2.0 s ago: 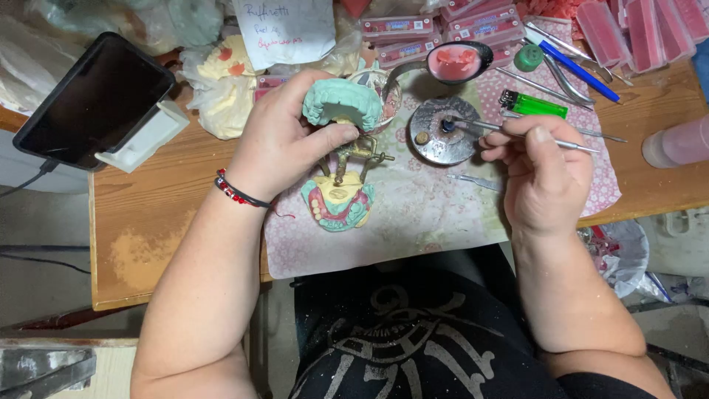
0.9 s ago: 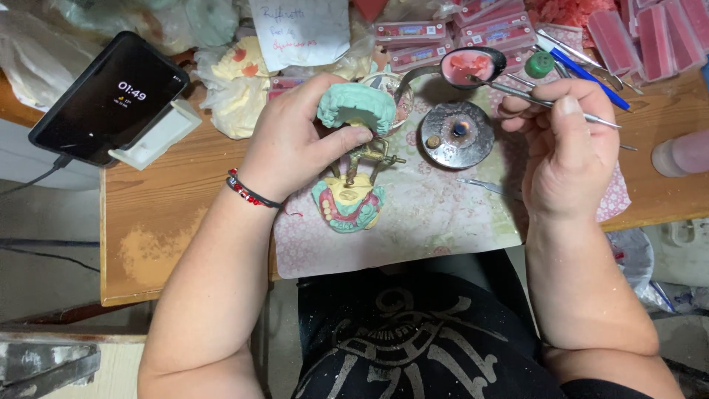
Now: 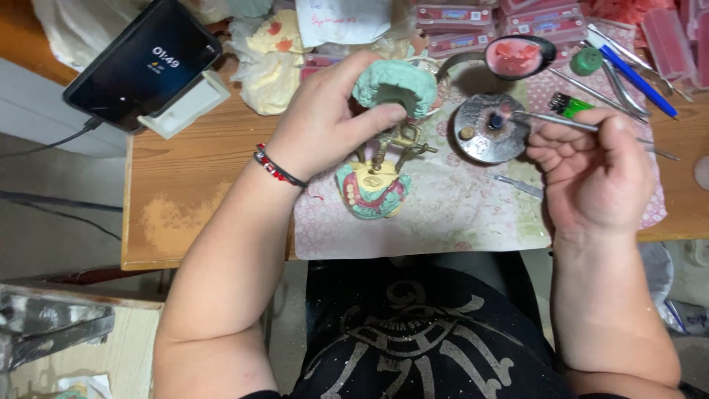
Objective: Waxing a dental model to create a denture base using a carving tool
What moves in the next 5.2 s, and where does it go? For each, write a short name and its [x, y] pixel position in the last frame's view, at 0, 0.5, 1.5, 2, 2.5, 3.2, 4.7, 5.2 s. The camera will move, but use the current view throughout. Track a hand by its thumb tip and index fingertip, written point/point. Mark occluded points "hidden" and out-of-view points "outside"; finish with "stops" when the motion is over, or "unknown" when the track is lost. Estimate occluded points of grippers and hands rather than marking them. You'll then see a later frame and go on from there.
brass articulator with green dental casts: [387, 140] [379, 141] [362, 139] [365, 138] [366, 136] stops
metal wax carving tool: [583, 126] [579, 131] [463, 214] [456, 233] [453, 237] [593, 106] [561, 153] [472, 209]
left hand: [402, 111]/[390, 78] [391, 93]/[386, 65] [370, 77]/[370, 55] [370, 74]/[370, 46] [374, 75]/[374, 59] [378, 73]/[370, 67] [376, 72]/[373, 59] [373, 74]/[374, 53]
right hand: [609, 116]/[575, 116] [602, 125]/[574, 123] [479, 223]/[462, 212] [467, 251]/[451, 235] [460, 251]/[441, 236] [612, 106]/[589, 97] [595, 147]/[563, 143] [486, 212]/[462, 205]

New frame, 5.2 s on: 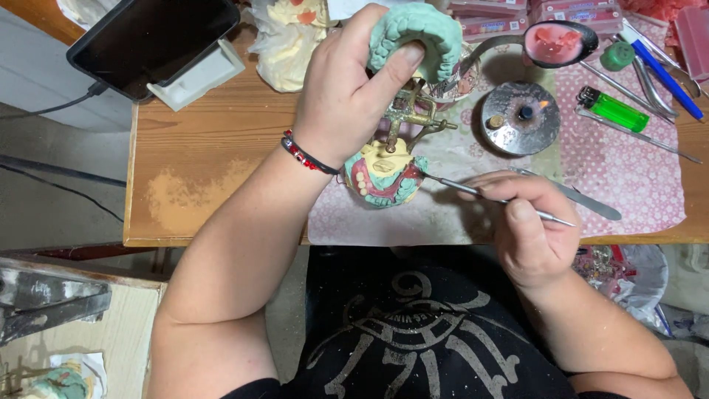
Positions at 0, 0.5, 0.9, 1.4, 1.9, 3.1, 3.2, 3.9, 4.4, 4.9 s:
brass articulator with green dental casts: [401, 111] [400, 110] [402, 110] [404, 112] [424, 113] [395, 127] stops
metal wax carving tool: [498, 199] [487, 217] [489, 216] [491, 216] [655, 109] [584, 151] stops
left hand: [415, 47]/[413, 25] [418, 47]/[415, 26] [417, 46]/[414, 27] [423, 48]/[416, 32] [429, 62]/[427, 41] [252, 59]/[241, 47] [270, 108]/[272, 111] [309, 137]/[308, 141] [402, 172]/[367, 154] [414, 169]/[367, 160]
right hand: [514, 203]/[487, 194] [500, 229]/[474, 213] [501, 227]/[478, 214] [500, 226]/[476, 210] [663, 107]/[643, 100] [560, 186]/[553, 180] [557, 186]/[552, 179] [550, 185]/[547, 178] [403, 181]/[389, 166] [411, 175]/[404, 158]

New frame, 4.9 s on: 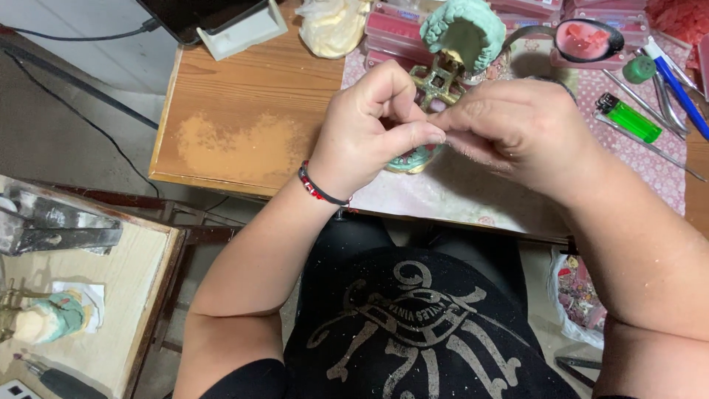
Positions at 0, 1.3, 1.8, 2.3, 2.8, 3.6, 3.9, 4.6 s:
brass articulator with green dental casts: [442, 81] [422, 87] stops
left hand: [444, 133]/[402, 118] [406, 160]/[394, 94] [406, 162]/[395, 94] [411, 167]/[396, 92] stops
right hand: [439, 141]/[435, 123] [436, 150]/[427, 143] [437, 147]/[425, 143] [437, 146]/[423, 141] [432, 152]/[425, 137] [436, 148]/[426, 145] stops

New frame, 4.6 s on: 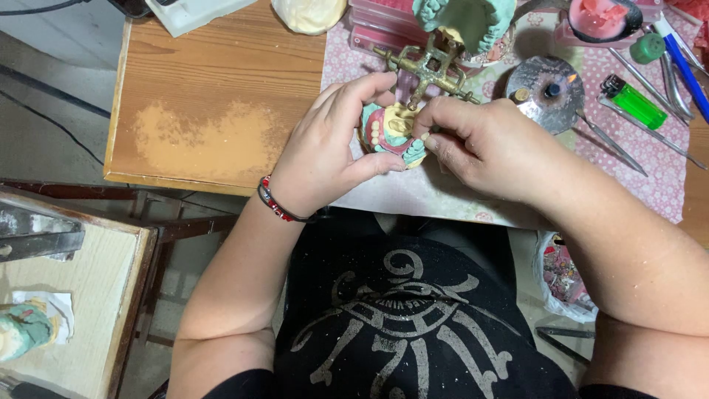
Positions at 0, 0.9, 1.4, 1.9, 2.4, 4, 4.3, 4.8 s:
brass articulator with green dental casts: [427, 76] [427, 76] [427, 75] [426, 76] [427, 75] [434, 80] [439, 106] [443, 139]
left hand: [407, 166]/[391, 81] [406, 165]/[391, 80] [407, 167]/[391, 80] [406, 167]/[391, 80] [407, 168]/[391, 80] [497, 1]/outside [451, 77]/[455, 23] [438, 155]/[452, 93]
right hand: [432, 146]/[419, 137] [433, 145]/[419, 136] [431, 143]/[423, 137] [431, 143]/[421, 139] [434, 146]/[419, 139] [399, 177]/[434, 125] [410, 187]/[447, 135] [425, 195]/[464, 150]

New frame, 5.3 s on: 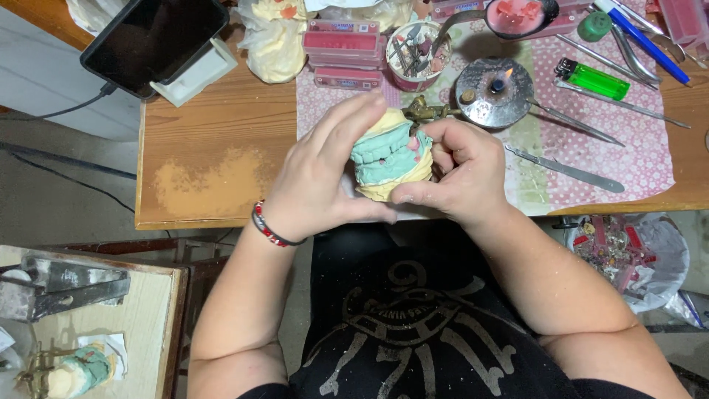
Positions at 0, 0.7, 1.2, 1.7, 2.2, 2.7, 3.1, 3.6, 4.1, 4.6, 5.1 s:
brass articulator with green dental casts: [394, 149] [395, 151] [381, 147] [366, 128] [340, 134] [336, 136] [337, 136] [336, 136] [336, 136] [338, 134] [352, 125]
metal wax carving tool: [577, 123] [577, 123] [577, 123] [577, 123] [577, 123] [577, 123] [577, 123] [577, 123] [577, 123] [577, 123] [553, 107]
left hand: [401, 208]/[381, 105] [396, 192]/[375, 120] [370, 188]/[388, 116] [403, 88]/[397, 67] [387, 84]/[376, 69] [385, 87]/[376, 67] [387, 87]/[375, 67] [386, 91]/[374, 70] [386, 92]/[376, 70] [370, 109]/[375, 64] [382, 110]/[374, 58]
right hand: [394, 195]/[417, 147] [380, 208]/[416, 153] [372, 207]/[399, 152] [361, 195]/[380, 145] [378, 143]/[368, 147] [370, 144]/[368, 152] [371, 145]/[369, 153] [377, 156]/[368, 152] [378, 157]/[374, 158] [389, 162]/[375, 133] [532, 134]/[546, 124]

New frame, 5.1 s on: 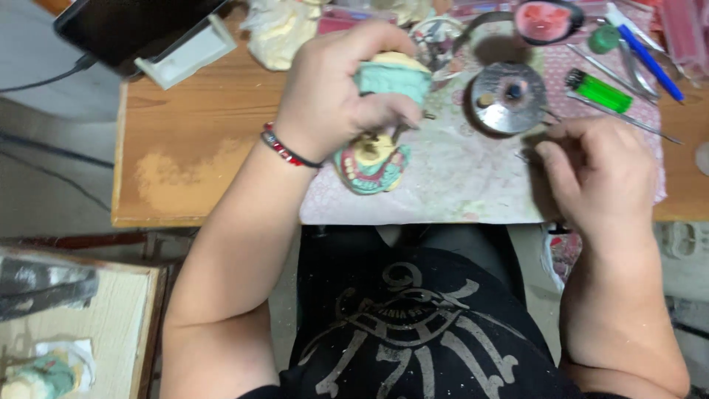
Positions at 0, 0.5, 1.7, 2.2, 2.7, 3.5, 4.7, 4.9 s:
brass articulator with green dental casts: [382, 127] [383, 122] [433, 81] [420, 82] stops
metal wax carving tool: [559, 119] [626, 118] [634, 65] [609, 65] [611, 63] [587, 99] [585, 122] [554, 131]
left hand: [421, 115]/[409, 57] [411, 102]/[389, 55] [447, 28]/[429, 28] [432, 31]/[429, 9] [436, 36]/[432, 12] [425, 29]/[424, 13] [425, 35]/[426, 57] [426, 35]/[424, 64]
right hand: [543, 145]/[559, 136] [609, 143]/[605, 128] [679, 48]/[645, 49] [638, 47]/[614, 49] [648, 46]/[619, 47] [627, 79]/[592, 84] [632, 98]/[592, 106] [601, 107]/[560, 117]

